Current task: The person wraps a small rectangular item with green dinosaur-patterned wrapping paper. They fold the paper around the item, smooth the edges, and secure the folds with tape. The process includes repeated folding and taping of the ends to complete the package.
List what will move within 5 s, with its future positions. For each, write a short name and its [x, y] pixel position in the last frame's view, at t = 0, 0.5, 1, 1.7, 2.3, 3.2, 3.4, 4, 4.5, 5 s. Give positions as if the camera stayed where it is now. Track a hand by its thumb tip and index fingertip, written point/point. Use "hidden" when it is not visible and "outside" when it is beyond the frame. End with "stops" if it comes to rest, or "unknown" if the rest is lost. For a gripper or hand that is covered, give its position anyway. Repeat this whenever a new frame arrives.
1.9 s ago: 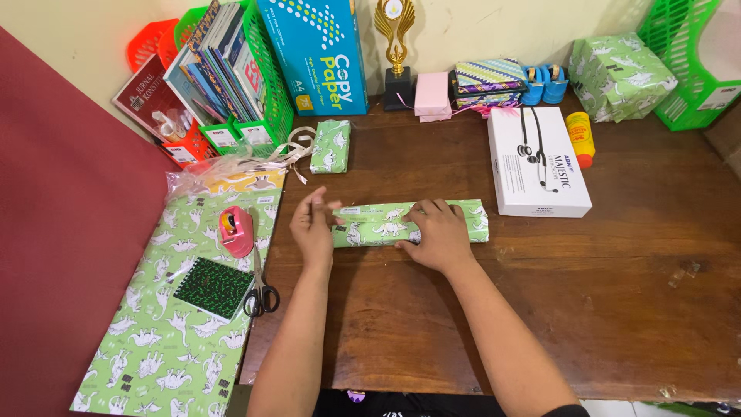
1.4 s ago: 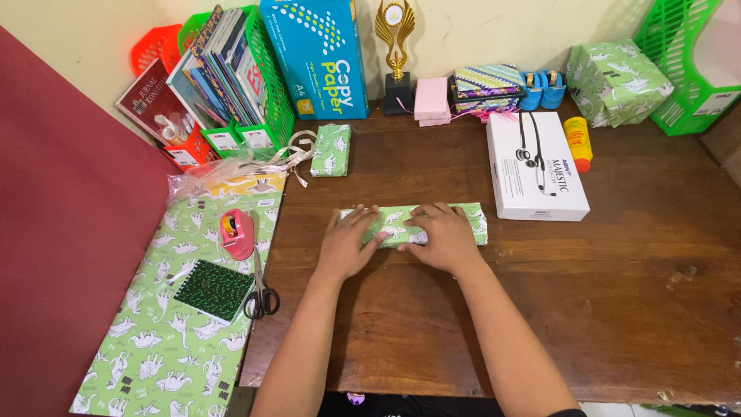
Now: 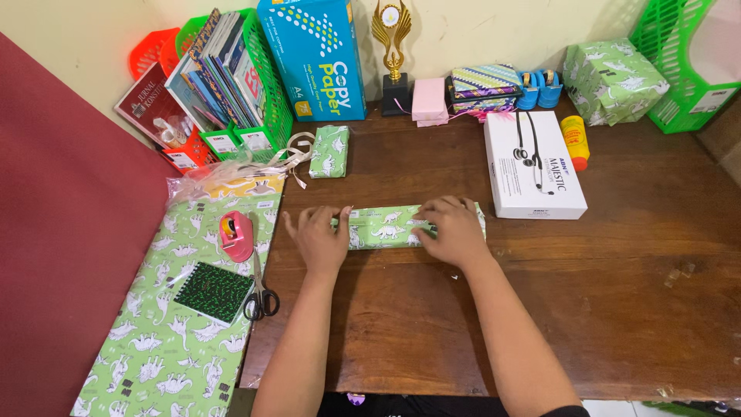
left hand: [348, 210]/[339, 216] [389, 249]/[389, 220] [390, 247]/[386, 216] [397, 249]/[392, 216] [390, 245]/[393, 216] [389, 244]/[400, 222] [390, 244]/[397, 219] [388, 243]/[387, 205] [384, 239]/[373, 196] [381, 236]/[373, 198]
right hand: [415, 230]/[417, 219] [404, 246]/[402, 225] [403, 243]/[402, 226] [408, 251]/[418, 225] [408, 242]/[411, 222] [407, 245]/[408, 219] [409, 243]/[409, 222] [410, 243]/[408, 223] [410, 238]/[386, 218] [403, 233]/[394, 227]

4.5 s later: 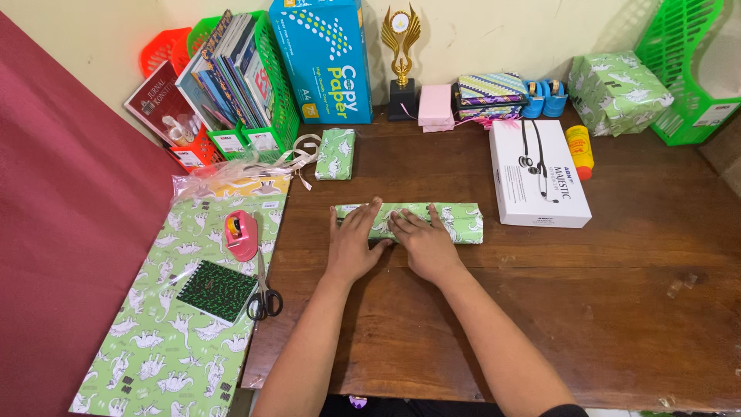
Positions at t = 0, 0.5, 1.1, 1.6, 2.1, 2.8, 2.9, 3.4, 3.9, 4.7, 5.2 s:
long package in green dinosaur wrapping paper: [408, 224] [409, 223] [409, 222] [407, 220] [406, 218] [407, 216] [406, 216] [404, 213] [392, 209] stops
left hand: [388, 243]/[378, 199] [385, 239]/[379, 202] [393, 244]/[397, 217] [398, 247]/[404, 213] [382, 235]/[398, 218] [383, 234]/[381, 218] [381, 231]/[383, 218] [367, 225]/[377, 219] [282, 241]/[273, 220] [224, 230]/[222, 238] [214, 232]/[222, 236]
right hand: [414, 242]/[391, 222] [407, 236]/[399, 231] [419, 242]/[426, 224] [416, 238]/[423, 207] [417, 237]/[421, 217] [417, 235]/[412, 217] [419, 236]/[430, 219] [417, 230]/[424, 217] [334, 252]/[334, 238] [229, 247]/[216, 222] [223, 249]/[207, 228]

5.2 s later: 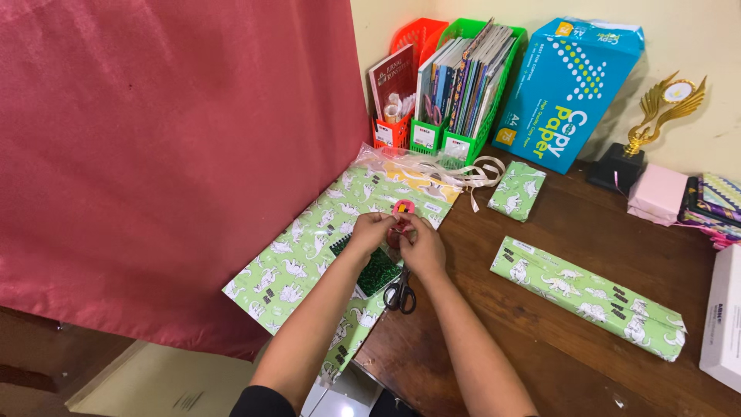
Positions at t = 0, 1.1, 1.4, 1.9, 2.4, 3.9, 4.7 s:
long package in green dinosaur wrapping paper: [587, 298] [587, 298] [587, 298] [601, 304] [608, 307] [599, 313] [596, 312]
pink tape dispenser: [402, 220] [401, 222] [403, 223] [421, 227] stops
piece of clear tape: hidden hidden hidden [475, 260] [632, 315] [629, 332] [633, 330]
left hand: [395, 218]/[397, 225] [396, 245]/[392, 249] [398, 253]/[393, 255] [470, 275]/[465, 269] [623, 330]/[622, 310] [621, 333]/[618, 330] [619, 332]/[618, 332]
right hand: [402, 240]/[400, 216] [398, 238]/[399, 223] [403, 243]/[402, 223] [533, 272]/[542, 256] [617, 337]/[639, 306] [639, 330]/[643, 325] [649, 330]/[649, 329]

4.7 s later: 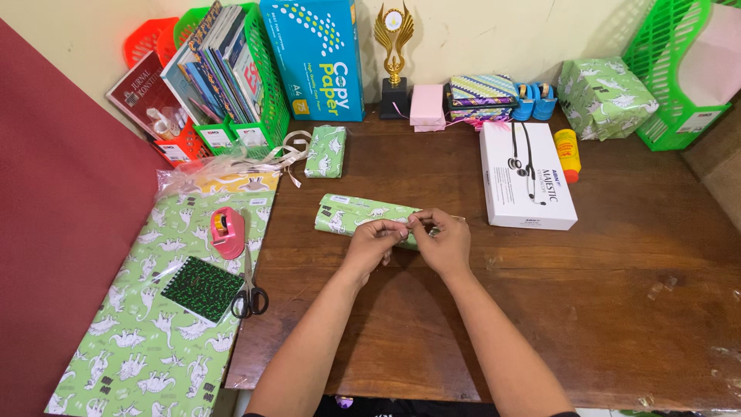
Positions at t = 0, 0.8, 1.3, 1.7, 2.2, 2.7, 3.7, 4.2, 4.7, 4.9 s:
long package in green dinosaur wrapping paper: [390, 224] [390, 224] [388, 223] [382, 232] [376, 234] [375, 233] [378, 229] stops
piece of clear tape: [409, 225] [410, 224] [388, 220] [382, 214] [387, 221] [388, 223] [391, 228] hidden hidden hidden
left hand: [403, 231]/[405, 231] [403, 233]/[406, 227] [389, 219]/[387, 212] [385, 217]/[375, 203] [390, 222]/[382, 207] [389, 223]/[382, 208] [387, 230]/[388, 222] [388, 236]/[391, 231] stops
right hand: [414, 219]/[415, 218] [412, 218]/[411, 217] [403, 253]/[408, 226] [399, 258]/[400, 239] [393, 266]/[398, 246] [392, 263]/[399, 237] [398, 255]/[398, 226] stops

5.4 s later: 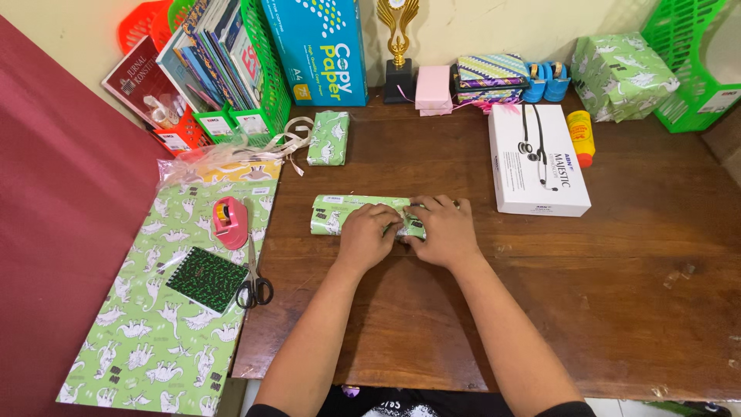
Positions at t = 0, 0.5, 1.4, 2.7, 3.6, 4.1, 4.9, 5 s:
left hand: [396, 226]/[399, 222] [397, 223]/[398, 221] [393, 215]/[397, 210] [398, 231]/[390, 234] [396, 218]/[388, 211] [388, 213]/[376, 201] [395, 241]/[386, 200] [394, 245]/[387, 199]
right hand: [409, 240]/[411, 210] [409, 240]/[407, 208] [411, 243]/[408, 208] [406, 241]/[411, 214] [406, 228]/[414, 224] [408, 232]/[413, 224] [394, 251]/[415, 222] [397, 255]/[417, 224]

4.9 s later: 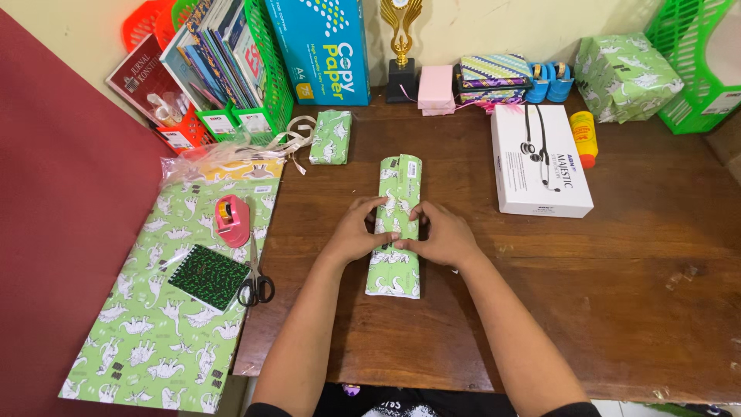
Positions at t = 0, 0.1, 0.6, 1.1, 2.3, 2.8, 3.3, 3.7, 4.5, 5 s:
long package in green dinosaur wrapping paper: [397, 226] [397, 226] [403, 223] [407, 207] [415, 206] [405, 207] [406, 206] [408, 207] [401, 201] [401, 201]
pink tape dispenser: [233, 220] [233, 220] [233, 220] [233, 220] [233, 220] [233, 220] [233, 220] [233, 220] [211, 224] [213, 219]
left hand: [396, 240]/[386, 199] [395, 244]/[387, 198] [388, 238]/[382, 201] [379, 224]/[382, 198] [377, 227]/[374, 206] [378, 234]/[392, 208] [380, 226]/[380, 204] [374, 221]/[369, 214] [198, 232]/[199, 227] [211, 224]/[217, 230]
right hand: [395, 251]/[415, 221] [397, 255]/[417, 223] [408, 252]/[412, 215] [428, 214]/[434, 206] [436, 232]/[459, 202] [429, 229]/[429, 211] [417, 230]/[416, 201] [417, 228]/[419, 199] [225, 250]/[214, 219] [223, 239]/[203, 219]

